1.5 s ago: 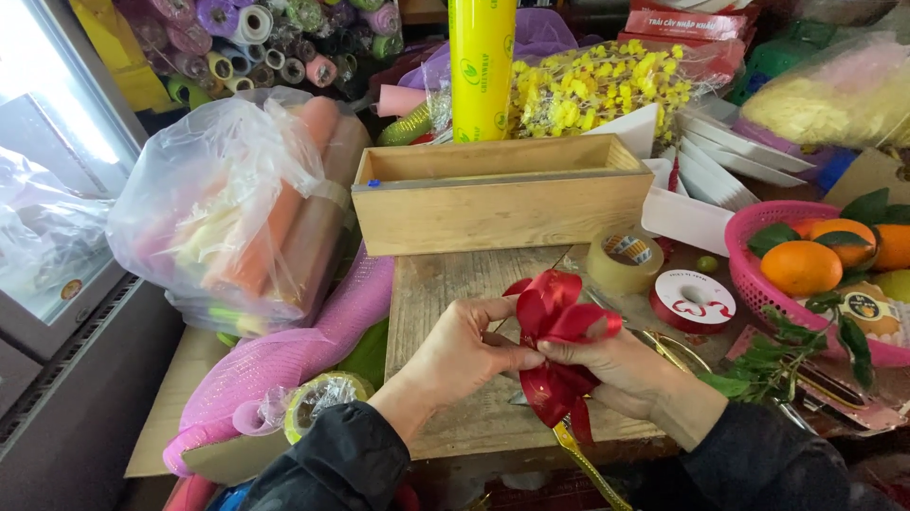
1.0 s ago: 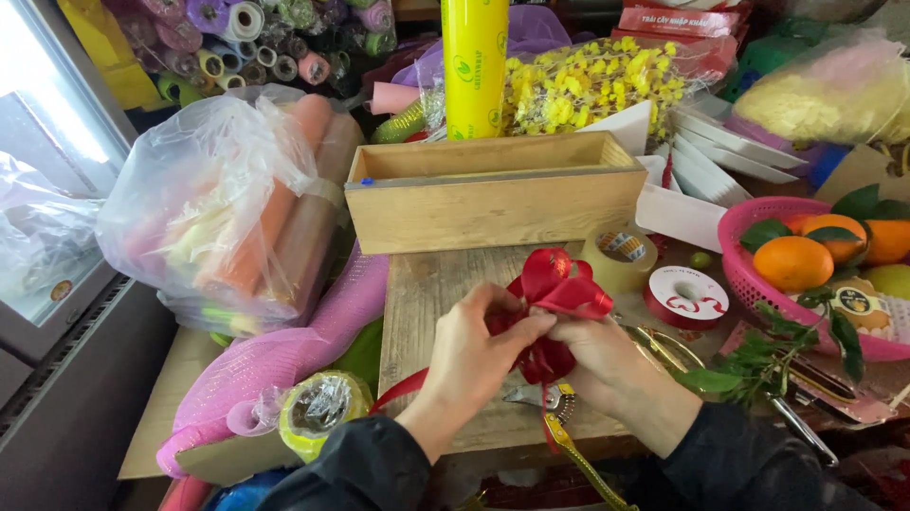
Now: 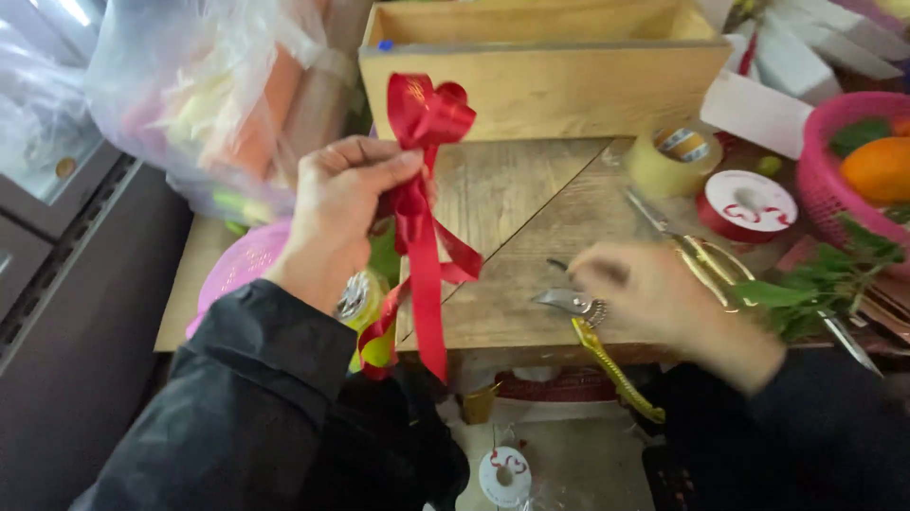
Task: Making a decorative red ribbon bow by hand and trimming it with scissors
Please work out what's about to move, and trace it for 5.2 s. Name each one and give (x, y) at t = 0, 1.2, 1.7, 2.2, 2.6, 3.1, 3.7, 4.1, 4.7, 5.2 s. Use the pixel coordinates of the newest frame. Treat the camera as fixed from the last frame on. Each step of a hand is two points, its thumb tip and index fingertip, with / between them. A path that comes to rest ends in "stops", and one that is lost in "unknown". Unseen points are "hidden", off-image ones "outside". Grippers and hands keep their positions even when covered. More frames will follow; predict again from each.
red ribbon bow: (421, 163) (387, 147) (385, 147) (396, 136) (382, 147) (401, 141) (435, 161) (491, 207) (513, 214) (511, 208)
gold twist tie: hidden (570, 193) (601, 185) (513, 257) (507, 234) (507, 204) (485, 216) (506, 230) (535, 250) (533, 207)
yellow-handled pruning shears: (586, 309) (586, 309) (586, 309) (586, 309) (596, 304) (541, 292) (612, 236) (627, 260) stops
left hand: (425, 161)/(412, 156) (381, 139)/(365, 150) (391, 147)/(376, 146) (399, 139)/(396, 145) (383, 146)/(380, 152) (399, 140)/(388, 145) (429, 166)/(418, 165) (496, 207)/(484, 206) (505, 222)/(504, 224) (517, 205)/(502, 203)
right hand: (575, 286)/(561, 275) (634, 263)/(607, 259) (632, 282)/(604, 280) (567, 372)/(538, 319) (642, 331)/(630, 277) (552, 321)/(579, 319) (608, 271)/(639, 258) (593, 181)/(579, 111) (558, 287)/(595, 280) (554, 225)/(552, 240)

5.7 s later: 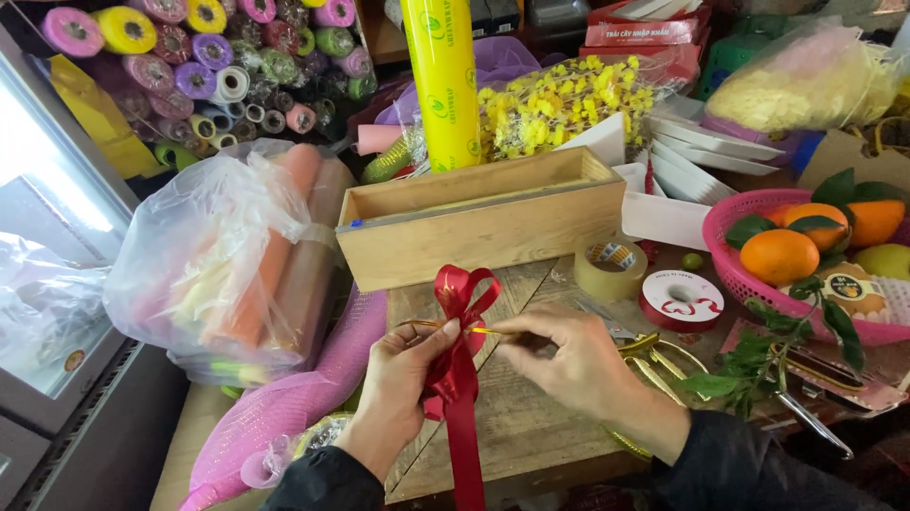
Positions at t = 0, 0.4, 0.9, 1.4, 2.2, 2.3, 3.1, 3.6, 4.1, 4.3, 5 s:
red ribbon bow: (458, 334) (484, 340) (476, 322) (478, 312) (491, 330) (495, 329) (515, 314) (517, 328) stops
gold twist tie: (476, 329) (470, 362) (478, 321) (492, 307) (499, 327) (504, 322) (512, 319) (519, 328) (518, 323) (545, 325) (530, 314)
left hand: (455, 326)/(443, 336) (457, 353)/(477, 337) (473, 322)/(474, 325) (468, 308)/(473, 307) (489, 318)/(492, 318) (493, 317)/(496, 315) (501, 327)/(507, 316) (511, 338)/(518, 331) (511, 331)/(517, 323) (520, 338)/(529, 332) (515, 338)/(523, 329)
right hand: (499, 357)/(490, 333) (473, 351)/(441, 325) (497, 326)/(481, 319) (522, 315)/(510, 306) (530, 329)/(499, 346) (535, 332)/(503, 343) (557, 304)/(546, 296) (531, 332)/(524, 325) (539, 338)/(527, 320) (542, 329)/(550, 330) (533, 330)/(536, 335)

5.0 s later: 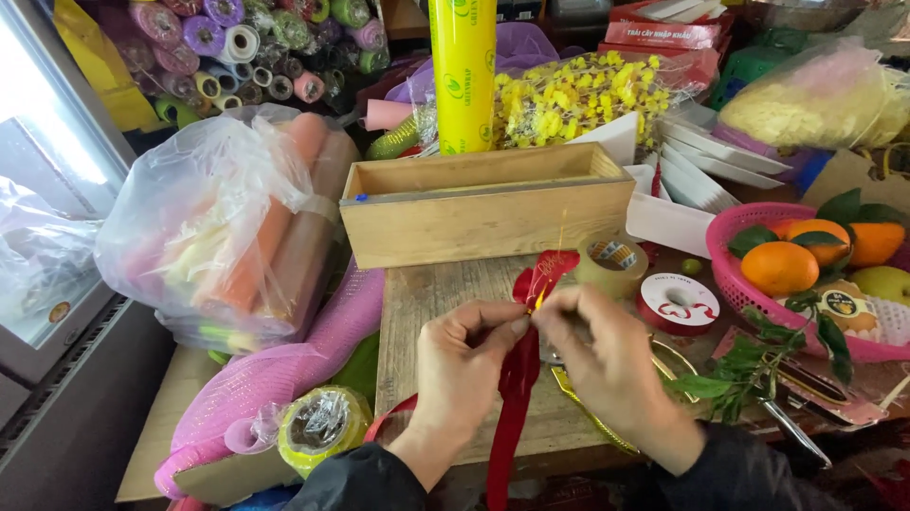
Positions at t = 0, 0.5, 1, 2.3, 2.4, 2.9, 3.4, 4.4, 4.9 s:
red ribbon bow: (529, 312) (527, 326) (519, 339) (518, 313) (531, 310) (520, 319) (513, 334) (501, 319) (511, 327)
gold twist tie: (537, 302) (530, 323) hidden (474, 266) (479, 268) (478, 268) (489, 272) (511, 280) (562, 258)
left hand: (521, 324)/(529, 316) (519, 334)/(525, 316) (508, 348)/(511, 330) (503, 325)/(515, 314) (515, 314)/(500, 304) (493, 305)/(485, 293) (510, 348)/(488, 314) (488, 313)/(481, 305) (505, 305)/(496, 301)
right hand: (540, 318)/(541, 323) (589, 290)/(586, 283) (528, 335)/(527, 337) (516, 289)/(510, 286) (530, 289)/(533, 288) (537, 312)/(532, 269) (514, 314)/(501, 307) (526, 323)/(515, 303) (522, 302)/(524, 301)

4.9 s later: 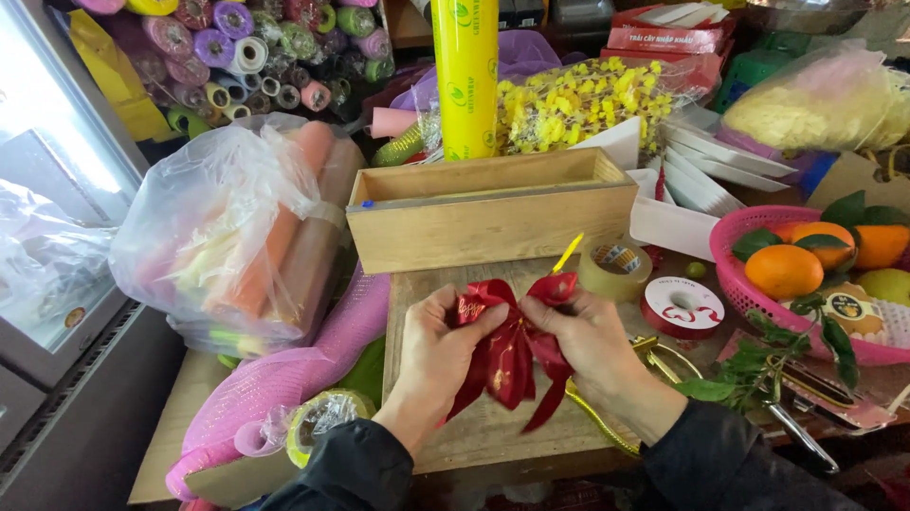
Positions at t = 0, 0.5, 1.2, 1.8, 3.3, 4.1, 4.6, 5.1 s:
red ribbon bow: (512, 329) (524, 329) (504, 330) (481, 375) (469, 334) (469, 335) (457, 318) (455, 324)
gold twist tie: (562, 261) (557, 268) (533, 262) (485, 376) (449, 306) (446, 306) hidden hidden
gold-handled scissors: (648, 351) (648, 351) hidden hidden (630, 342) (627, 340) (612, 304) (527, 379)
left hand: (505, 308)/(497, 304) (516, 337)/(499, 322) (502, 338)/(501, 321) (465, 358)/(470, 324) (467, 420)/(476, 408) (461, 394)/(468, 360) (446, 349)/(438, 288) (465, 345)/(449, 270)
right hand: (523, 305)/(525, 304) (527, 307)/(530, 315) (526, 348)/(503, 310) (534, 319)/(520, 300) (660, 360)/(627, 321) (639, 388)/(671, 373) (608, 349)/(612, 340) (546, 412)/(523, 394)

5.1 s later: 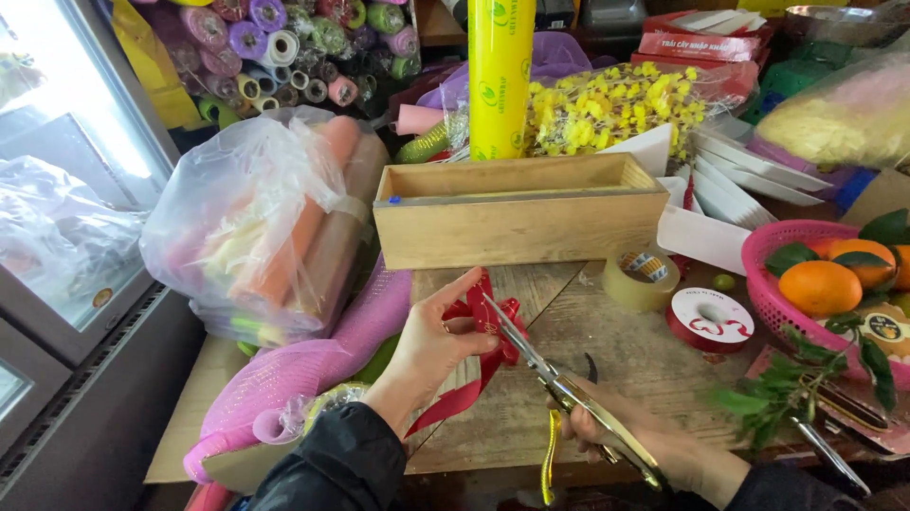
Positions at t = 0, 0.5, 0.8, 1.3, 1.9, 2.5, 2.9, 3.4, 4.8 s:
red ribbon bow: (486, 324) (492, 321) (488, 321) (484, 321) (484, 298) (486, 301) (490, 302) (463, 299) (660, 362)
gold-handled scissors: (555, 383) (557, 378) (559, 380) (563, 380) (539, 376) (531, 370) (529, 371) (620, 344) hidden
left hand: (496, 346)/(481, 270) (505, 346)/(488, 269) (503, 343)/(486, 266) (496, 333)/(479, 265) (485, 295)/(476, 251) (484, 298)/(472, 253) (486, 296)/(474, 253) (429, 277)/(435, 249) (598, 328)/(622, 341)
right hand: (575, 418)/(548, 398) (575, 404)/(549, 405) (565, 397)/(575, 430) (596, 392)/(551, 423) (576, 374)/(511, 430) (555, 371)/(527, 441) (547, 371)/(531, 445) (595, 350)/(644, 387) (732, 329)/(754, 363)

